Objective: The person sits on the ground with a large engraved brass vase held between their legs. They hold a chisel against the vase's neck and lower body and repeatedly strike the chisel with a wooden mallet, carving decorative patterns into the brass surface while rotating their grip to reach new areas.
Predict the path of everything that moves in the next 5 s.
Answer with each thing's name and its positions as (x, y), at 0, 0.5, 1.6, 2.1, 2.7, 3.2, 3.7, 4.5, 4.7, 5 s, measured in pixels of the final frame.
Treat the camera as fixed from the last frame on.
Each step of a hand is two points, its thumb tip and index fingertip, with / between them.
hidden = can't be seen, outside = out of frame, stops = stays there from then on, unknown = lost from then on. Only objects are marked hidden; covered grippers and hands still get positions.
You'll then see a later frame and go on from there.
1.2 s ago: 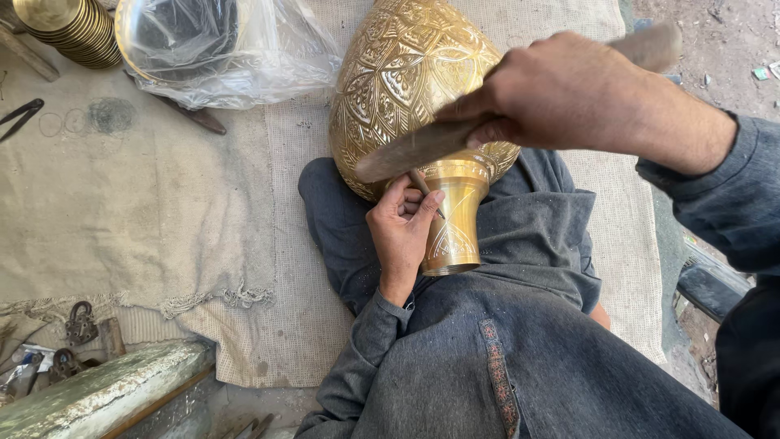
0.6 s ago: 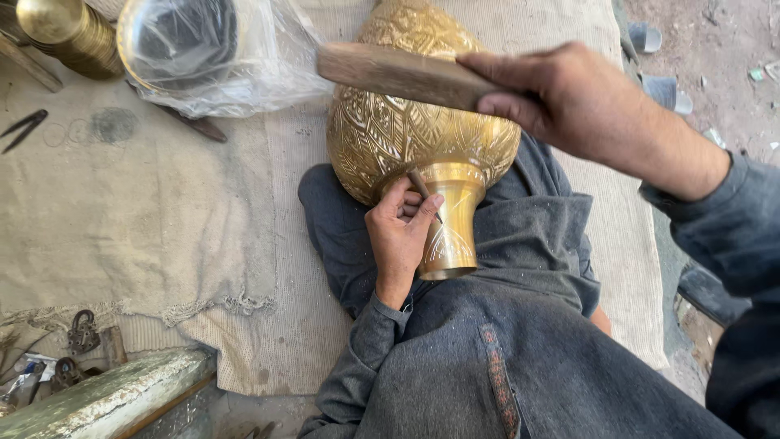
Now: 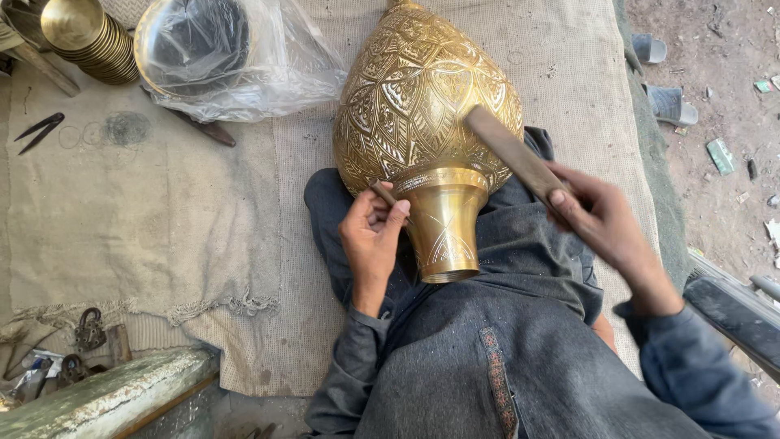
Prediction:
wooden stick mallet: (536, 174) (578, 208) (595, 206) (596, 197) (561, 191) (571, 188) (592, 200) (595, 196) (605, 195) (582, 197)
small metal chisel: (389, 199) (503, 177) (514, 175) (512, 172) (509, 175) (503, 176) (499, 173) (491, 172) (489, 171) (486, 176)
left hand: (406, 202)/(393, 183) (504, 193)/(516, 159) (506, 191)/(530, 164) (506, 189)/(527, 160) (500, 192)/(521, 166) (497, 190)/(514, 163) (492, 190)/(509, 160) (487, 190)/(502, 160) stops
right hand: (547, 194)/(541, 164) (546, 233)/(557, 211) (557, 226)/(577, 205) (548, 220)/(567, 209) (543, 218)/(562, 206) (544, 216)/(562, 207) (557, 217)/(577, 195) (555, 228)/(581, 191) (563, 222)/(593, 191) (559, 234)/(580, 193)

